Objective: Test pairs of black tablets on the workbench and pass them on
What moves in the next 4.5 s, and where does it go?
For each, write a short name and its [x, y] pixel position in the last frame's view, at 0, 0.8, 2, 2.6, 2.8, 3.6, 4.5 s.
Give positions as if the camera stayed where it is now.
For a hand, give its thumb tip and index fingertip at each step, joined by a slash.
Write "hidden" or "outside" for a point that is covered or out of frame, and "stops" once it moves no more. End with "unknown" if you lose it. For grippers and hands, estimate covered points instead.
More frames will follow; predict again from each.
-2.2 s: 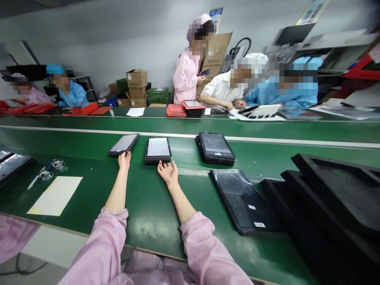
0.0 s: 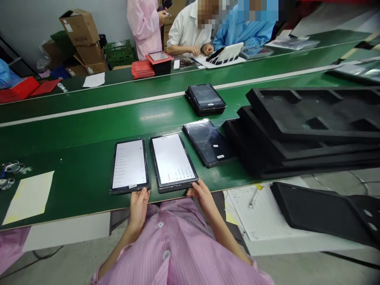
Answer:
left hand: [145, 188]/[141, 194] [130, 196]/[126, 193] [119, 182]/[118, 169] [110, 180]/[114, 167] [111, 176]/[119, 164] [134, 149]/[135, 141] [146, 155]/[150, 140]
right hand: [191, 181]/[189, 181] [174, 186]/[173, 184] [176, 172]/[172, 162] [178, 168]/[175, 158] [173, 168]/[169, 159] [173, 130]/[170, 129] [177, 136]/[172, 141]

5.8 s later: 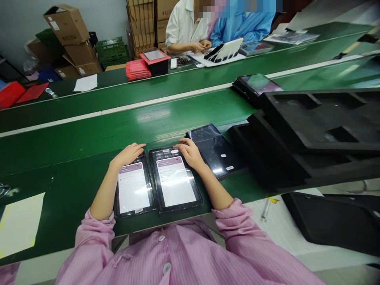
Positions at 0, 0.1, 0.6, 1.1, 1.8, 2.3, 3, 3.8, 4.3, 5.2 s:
left hand: [142, 148]/[145, 146] [144, 148]/[146, 150] [140, 144]/[139, 152] [149, 159]/[153, 151] [134, 156]/[138, 143] [132, 170]/[137, 147] [134, 180]/[143, 148] [132, 176]/[144, 164] [131, 176]/[144, 161] [131, 176]/[144, 160]
right hand: [180, 147]/[173, 147] [180, 146]/[173, 147] [181, 144]/[177, 139] [185, 139]/[180, 146] [175, 149]/[177, 139] [175, 161]/[176, 139] [177, 165]/[180, 141] [184, 162]/[186, 156] stops

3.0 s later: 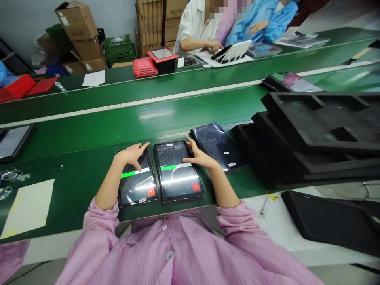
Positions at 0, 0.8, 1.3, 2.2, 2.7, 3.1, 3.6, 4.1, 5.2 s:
left hand: [139, 172]/[148, 143] [137, 168]/[149, 157] [137, 168]/[149, 155] [137, 168]/[149, 154] [138, 169]/[145, 142] [139, 169]/[145, 146] stops
right hand: [182, 159]/[185, 137] [189, 157]/[190, 152] [189, 156]/[189, 150] [189, 156]/[189, 150] [189, 155]/[189, 150] [161, 196]/[157, 184] [146, 201]/[135, 197] [146, 199]/[134, 195] [175, 187]/[170, 181]

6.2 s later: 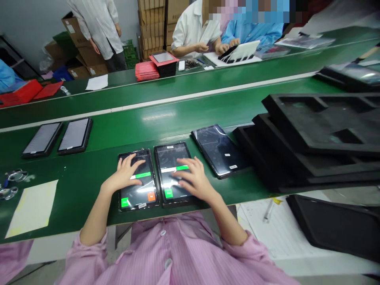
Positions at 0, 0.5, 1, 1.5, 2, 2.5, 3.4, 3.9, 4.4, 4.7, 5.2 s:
black tablet: [137, 180] [137, 180] [137, 180] [137, 180] [137, 180] [137, 180] [175, 164] hidden hidden hidden hidden
black tablet: [176, 173] [176, 173] [176, 173] [178, 174] [178, 173] [155, 178] [167, 144] [182, 109] stops
black tablet: [43, 139] [43, 139] [43, 139] [43, 139] [43, 139] [43, 139] [43, 139] [43, 139] [43, 139] [43, 139] [82, 124]
black tablet: [75, 135] [75, 135] [75, 135] [75, 135] [75, 135] [75, 135] [75, 135] [75, 135] [75, 135] [75, 135] [115, 118]
left hand: [141, 181]/[143, 162] [155, 162]/[151, 155] [154, 160]/[152, 151] [160, 184]/[156, 170] [164, 176]/[156, 168] [129, 189]/[136, 178] [145, 144]/[150, 138] [141, 132]/[142, 129] [101, 135]/[103, 134] [84, 145]/[85, 141] [79, 144]/[87, 137]
right hand: [176, 179]/[173, 172] [188, 150]/[187, 146] [187, 150]/[187, 149] [187, 150]/[187, 148] [207, 173]/[198, 162] [198, 177]/[181, 162] [190, 164]/[192, 162] [167, 140]/[170, 137] [161, 145]/[162, 139] [153, 146]/[151, 144] [131, 136]/[129, 138]

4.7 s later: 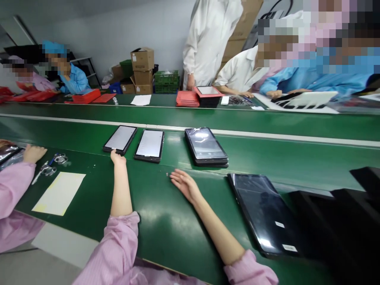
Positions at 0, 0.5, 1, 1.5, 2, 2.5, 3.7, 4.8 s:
black tablet: [120, 139] [128, 135] [135, 136] [149, 156] [152, 194] [152, 200] stops
black tablet: [150, 145] [156, 141] [164, 138] [178, 154] [199, 204] [199, 215] stops
left hand: [115, 149]/[117, 146] [112, 148]/[120, 143] [119, 148]/[124, 148] [139, 170]/[135, 170] [149, 239]/[150, 236] [129, 205]/[129, 195] [135, 197]/[127, 179] [124, 189]/[132, 180]
right hand: [180, 176]/[177, 171] [159, 155]/[156, 156] [164, 151]/[163, 151] [186, 174]/[186, 172] [217, 261]/[208, 245] [183, 240]/[181, 221] [191, 236]/[190, 218] [201, 216]/[201, 201]

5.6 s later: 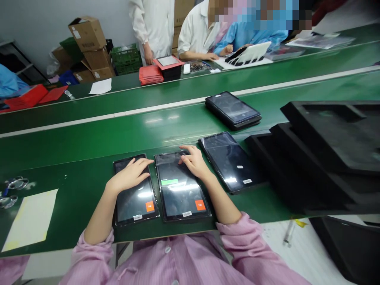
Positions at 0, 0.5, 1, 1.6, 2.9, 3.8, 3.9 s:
left hand: [149, 171]/[154, 160] [140, 170]/[143, 159] [132, 158]/[137, 156] [148, 150]/[145, 157] [138, 160]/[141, 152] [135, 154]/[139, 147] [136, 161]/[140, 148]
right hand: [180, 155]/[176, 160] [186, 153]/[179, 156] [185, 153]/[179, 156] [189, 149]/[181, 151] [181, 153]/[187, 145] [183, 160]/[183, 144] [183, 157]/[184, 143]

